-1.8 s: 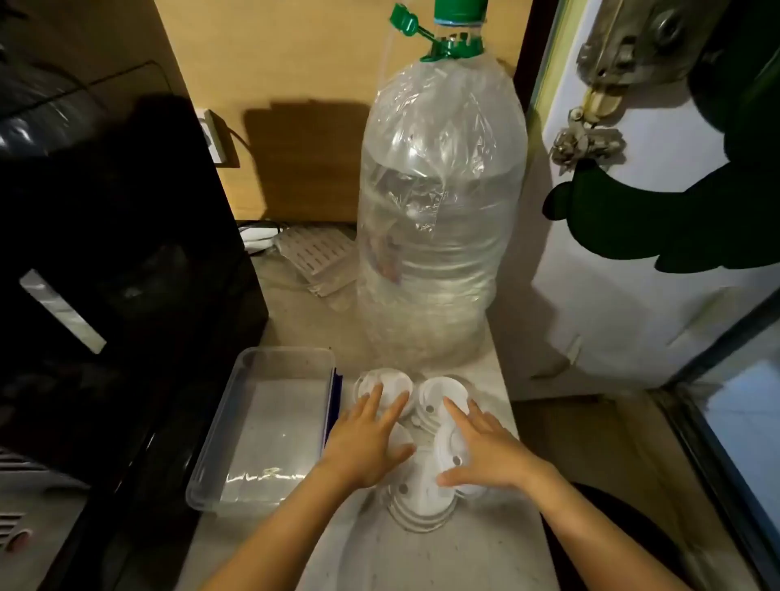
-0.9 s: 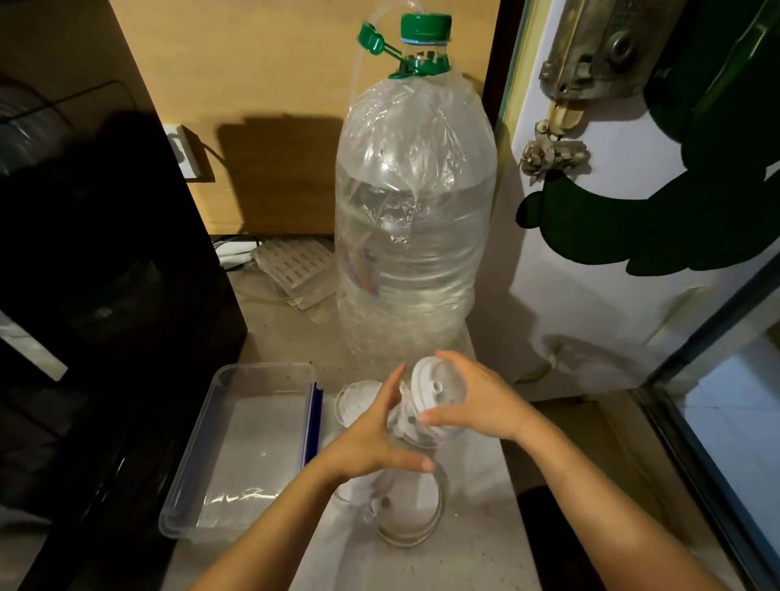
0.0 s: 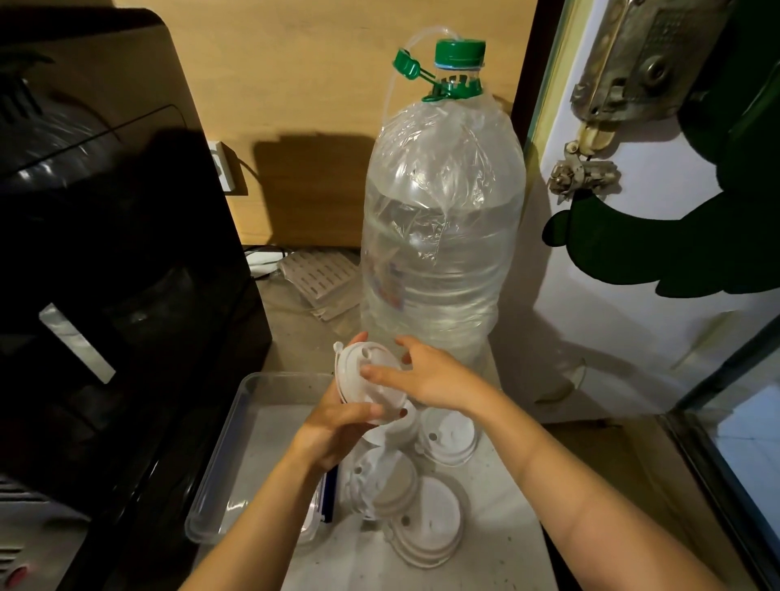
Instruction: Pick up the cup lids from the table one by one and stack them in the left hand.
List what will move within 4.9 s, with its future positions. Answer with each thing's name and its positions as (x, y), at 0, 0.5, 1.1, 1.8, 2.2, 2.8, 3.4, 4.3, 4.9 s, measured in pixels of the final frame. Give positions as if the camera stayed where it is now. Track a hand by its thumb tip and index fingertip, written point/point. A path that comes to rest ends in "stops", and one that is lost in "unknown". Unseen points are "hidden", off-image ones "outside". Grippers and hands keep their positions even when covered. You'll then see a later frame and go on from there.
white plastic cup lid: (369, 379) (350, 392) (353, 401) (369, 375) hidden hidden hidden hidden hidden
white plastic cup lid: (446, 435) (446, 435) (444, 435) (417, 340) (372, 351) (364, 362) (318, 365) (295, 373) (315, 351)
white plastic cup lid: (392, 423) (392, 423) (392, 423) (392, 423) (392, 423) (392, 423) (392, 423) (382, 407) (370, 323)
left hand: (387, 414)/(378, 334) (358, 424)/(364, 356) (358, 430)/(370, 364) (384, 409)/(378, 337) (392, 397)/(383, 333) (389, 409)/(373, 322) (339, 395)/(334, 330) (323, 404)/(318, 340) (342, 386)/(346, 327)
right hand: (357, 367)/(387, 336) (452, 468)/(430, 400) (459, 461)/(427, 402) (408, 375)/(409, 305) (362, 378)/(376, 313) (349, 386)/(370, 326) (363, 387)/(368, 333) (363, 424)/(388, 392) (351, 345)/(383, 297)

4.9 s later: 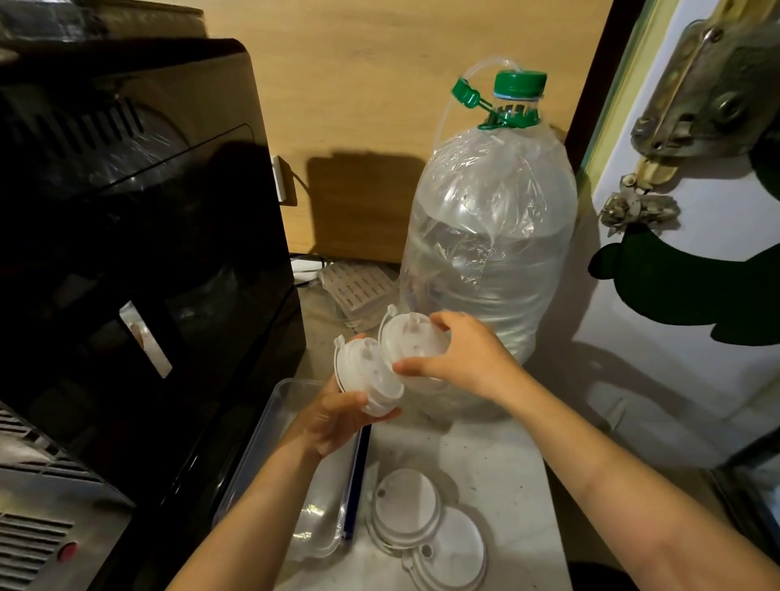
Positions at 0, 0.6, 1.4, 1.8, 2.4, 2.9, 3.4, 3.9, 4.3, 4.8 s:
white plastic cup lid: (414, 346) (383, 366) (380, 379) (376, 385) (365, 401) (363, 402) (375, 398) hidden hidden hidden
white plastic cup lid: (406, 506) (406, 506) (406, 506) (406, 506) (406, 506) (405, 502) (442, 378) (395, 386) (386, 388) (382, 396)
left hand: (378, 405)/(384, 345) (384, 402)/(398, 346) (386, 415)/(391, 337) (388, 407)/(391, 343) (366, 417)/(376, 360) (366, 422)/(374, 362) (384, 424)/(386, 359) (387, 409)/(398, 366) (384, 408)/(394, 367) (397, 421)/(400, 368)
right hand: (389, 364)/(423, 318) (360, 386)/(391, 324) (363, 410)/(373, 336) (360, 411)/(375, 341) (391, 540)/(392, 443) (394, 541)/(399, 461) (420, 411)/(440, 336) (372, 417)/(395, 334) (360, 419)/(388, 338) (360, 430)/(387, 354)

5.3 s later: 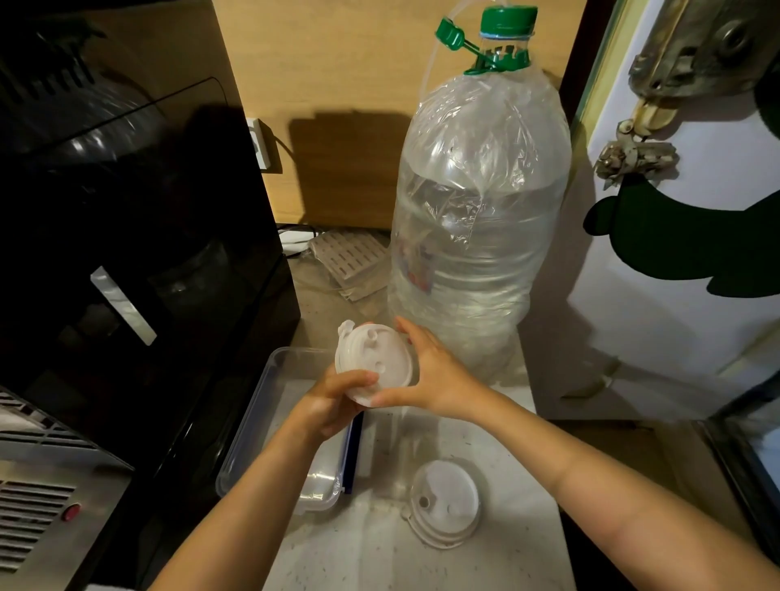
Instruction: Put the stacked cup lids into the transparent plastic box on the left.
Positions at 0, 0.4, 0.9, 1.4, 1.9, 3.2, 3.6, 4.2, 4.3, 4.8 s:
white plastic cup lid: (374, 362) (369, 385) (378, 419) (380, 411) (377, 376) hidden hidden hidden hidden hidden
white plastic cup lid: (444, 502) (444, 502) (442, 508) (445, 474) (446, 349) (355, 363) (321, 364) (294, 385) (295, 392) (300, 418)
left hand: (384, 381)/(393, 345) (374, 405)/(385, 361) (384, 432)/(393, 384) (385, 429)/(392, 380) (383, 400)/(393, 351) (364, 378)/(374, 324) (321, 381)/(343, 336) (296, 393)/(296, 376) (295, 405)/(292, 399) (306, 430)/(292, 428)
right hand: (365, 400)/(391, 310) (428, 497)/(423, 393) (440, 547)/(417, 455) (438, 508)/(426, 430) (426, 385)/(439, 299) (334, 389)/(363, 320) (325, 397)/(329, 311) (307, 415)/(292, 352) (308, 420)/(286, 359) (317, 441)/(304, 387)

